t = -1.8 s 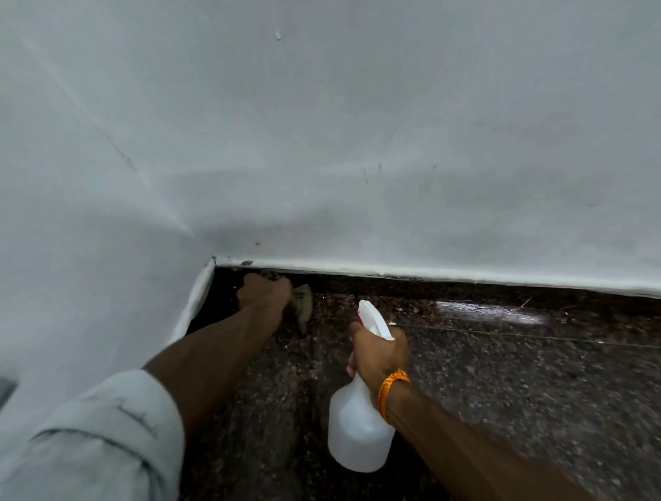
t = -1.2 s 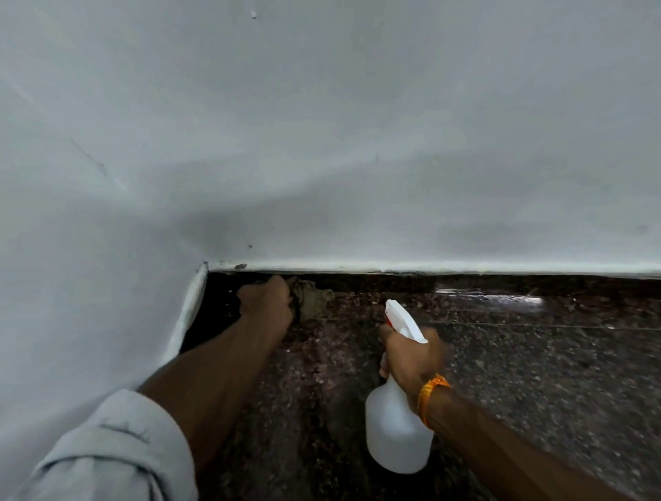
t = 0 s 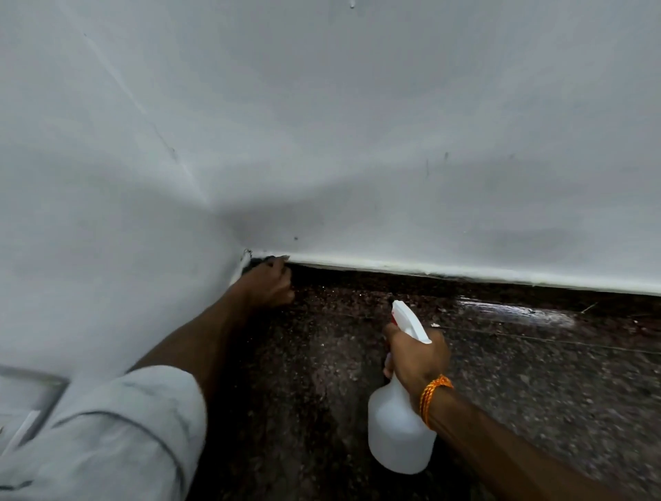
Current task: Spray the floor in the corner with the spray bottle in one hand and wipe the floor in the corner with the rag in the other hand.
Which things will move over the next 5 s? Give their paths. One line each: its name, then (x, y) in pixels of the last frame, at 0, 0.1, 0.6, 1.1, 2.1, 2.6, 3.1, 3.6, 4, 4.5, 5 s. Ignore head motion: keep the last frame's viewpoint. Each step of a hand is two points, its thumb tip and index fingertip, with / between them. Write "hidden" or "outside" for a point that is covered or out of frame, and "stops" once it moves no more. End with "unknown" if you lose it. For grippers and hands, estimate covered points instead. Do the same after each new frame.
white spray bottle with red trigger: (403, 401) (396, 400) (344, 394) (353, 399) (329, 409) (303, 447) (326, 430) (349, 385) (338, 458) (345, 467) (339, 449)
dark green checked rag: (260, 264) (258, 264) (238, 407) hidden hidden (211, 388) (239, 351) (224, 411) (193, 456) (217, 383) (235, 342)
left hand: (272, 296)/(267, 294) (274, 292)/(269, 292) (245, 375)/(247, 361) (274, 285)/(275, 281) (241, 365)/(234, 374) (210, 422)/(209, 422) (236, 374)/(229, 373) (218, 451)/(213, 459) (179, 487)/(182, 451) (226, 424)/(216, 429) (226, 372)/(221, 377)
right hand: (390, 328)/(392, 337) (382, 328)/(382, 342) (320, 331)/(320, 337) (321, 332)/(325, 347) (301, 341)/(307, 349) (264, 374)/(266, 391) (286, 366)/(295, 371) (274, 353)/(283, 362) (275, 407)/(273, 409) (281, 410)/(284, 415) (290, 393)/(289, 396)

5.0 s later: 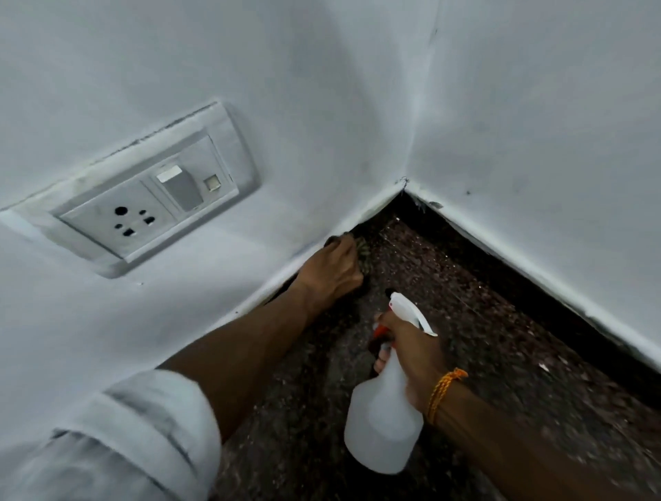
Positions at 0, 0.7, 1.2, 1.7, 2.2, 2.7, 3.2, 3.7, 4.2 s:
white spray bottle with red trigger: (391, 393) (347, 404) (336, 412) (344, 409) (280, 485) (281, 482) (262, 476) outside outside
dark green checked rag: (351, 248) (236, 355) (283, 326) (297, 311) (147, 427) (247, 348) (236, 357) (159, 394) outside
left hand: (332, 266)/(322, 268) (222, 359)/(223, 344) (259, 332)/(250, 334) (258, 330)/(252, 344) (112, 430)/(125, 410) (210, 362)/(205, 381) (207, 383)/(198, 398) (166, 429)/(155, 390) outside
right hand: (376, 320)/(374, 321) (330, 325)/(326, 334) (314, 328)/(314, 347) (316, 329)/(320, 337) (251, 389)/(250, 403) (254, 392)/(252, 413) (234, 392)/(247, 398) (243, 443)/(246, 452) (187, 444)/(223, 434)

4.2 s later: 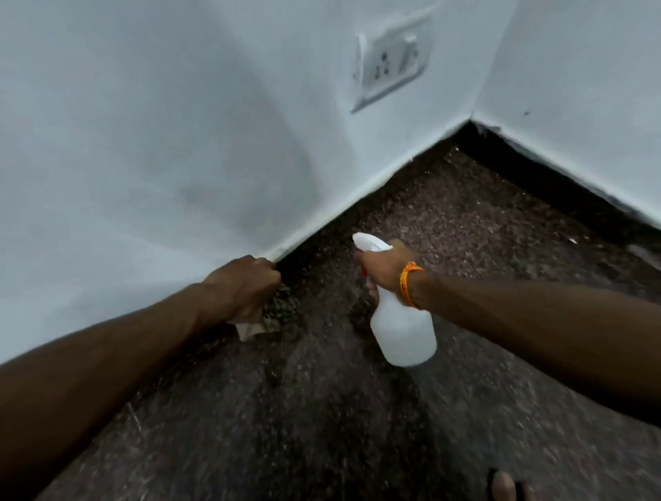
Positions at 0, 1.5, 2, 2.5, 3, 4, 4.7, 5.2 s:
white spray bottle with red trigger: (396, 308) (433, 327) (406, 346) (408, 344) (413, 339) (340, 360) (374, 345) (351, 352)
dark green checked rag: (266, 313) (337, 246) (267, 304) (297, 278) (324, 255) (206, 332) (260, 308) (289, 295)
left hand: (258, 311)/(258, 300) (332, 257)/(329, 250) (265, 314)/(254, 299) (308, 273)/(301, 273) (311, 267)/(300, 270) (187, 339)/(186, 323) (255, 310)/(251, 312) (265, 301)/(256, 304)
right hand: (358, 252)/(367, 262) (409, 270)/(411, 276) (369, 296)/(370, 296) (373, 288)/(377, 295) (380, 286)/(387, 282) (290, 314)/(297, 320) (332, 297)/(340, 303) (308, 301)/(323, 309)

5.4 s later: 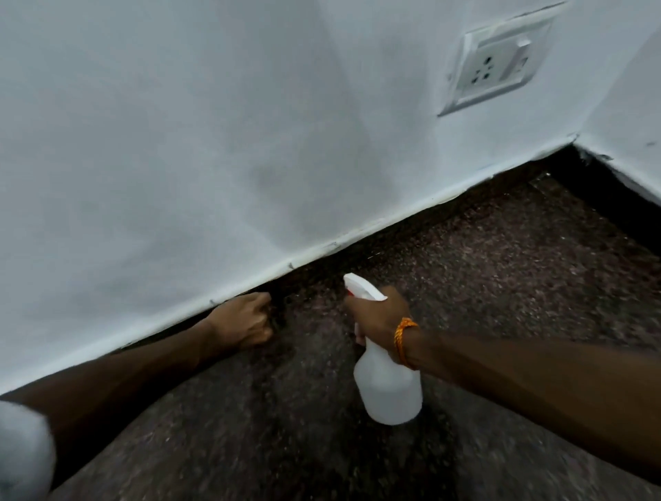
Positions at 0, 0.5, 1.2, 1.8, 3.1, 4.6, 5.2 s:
white spray bottle with red trigger: (382, 358) (334, 388) (322, 415) (310, 387) (193, 460) (153, 484) outside
dark green checked rag: (306, 298) (217, 325) (276, 306) hidden (152, 344) (92, 396) (163, 359)
left hand: (257, 319)/(242, 327) (199, 317)/(206, 306) (256, 303)/(257, 299) (226, 319)/(217, 320) (127, 336)/(126, 332) (59, 396)/(87, 376) (132, 358)/(124, 369)
right hand: (339, 298)/(358, 304) (301, 324)/(311, 329) (306, 345)/(315, 349) (298, 320)/(300, 330) (192, 382)/(192, 391) (155, 409)/(161, 407) (155, 418)/(148, 433)

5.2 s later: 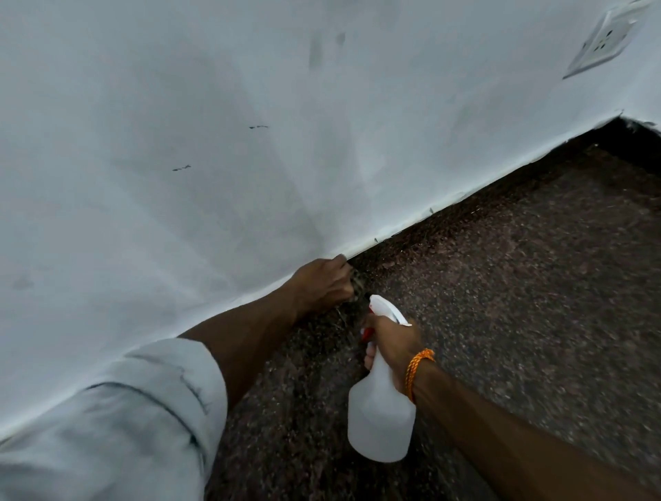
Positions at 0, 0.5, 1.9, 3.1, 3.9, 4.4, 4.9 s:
white spray bottle with red trigger: (383, 389) (386, 366) (349, 381) (295, 431) (248, 467) (290, 448) (263, 439)
dark green checked rag: (353, 283) (333, 293) hidden (179, 346) (197, 371) (238, 338) hidden
left hand: (327, 284)/(319, 294) (314, 290)/(300, 296) (287, 324)/(280, 327) (165, 343)/(175, 318) (151, 390)/(177, 357) (219, 361)/(201, 374) (196, 371)/(186, 382)
right hand: (365, 325)/(362, 336) (371, 307)/(372, 313) (327, 320)/(329, 327) (280, 362)/(287, 363) (236, 385)/(236, 362) (291, 371)/(287, 380) (270, 366)/(259, 379)

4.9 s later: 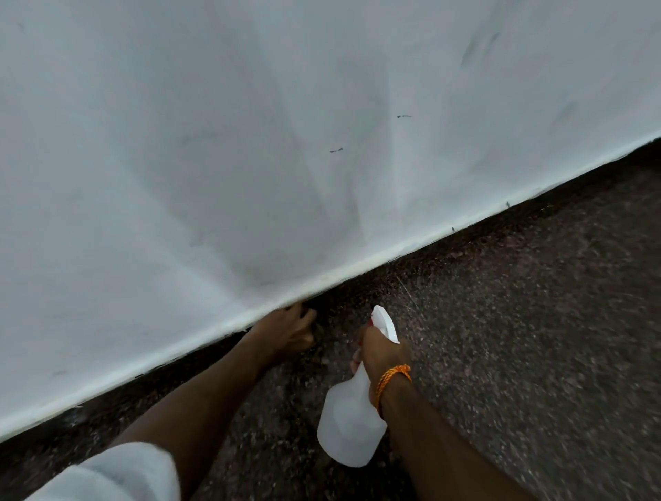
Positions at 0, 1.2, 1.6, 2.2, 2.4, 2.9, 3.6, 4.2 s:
white spray bottle with red trigger: (360, 397) (301, 429) (325, 412) (328, 409) (329, 414) (292, 427) (207, 480) (234, 473)
dark green checked rag: hidden (246, 350) (313, 319) (272, 340) (246, 350) (154, 387) (182, 375) (235, 360)
left hand: (288, 335)/(280, 343) (210, 366)/(227, 346) (285, 323)/(281, 327) (237, 359)/(235, 360) (216, 368)/(214, 363) (141, 400)/(141, 380) (151, 380)/(156, 371) (216, 371)/(207, 371)
right hand: (362, 335)/(355, 345) (289, 361)/(288, 362) (317, 346)/(317, 358) (321, 345)/(320, 357) (316, 350)/(315, 362) (265, 366)/(258, 364) (215, 399)/(212, 400) (251, 395)/(238, 412)

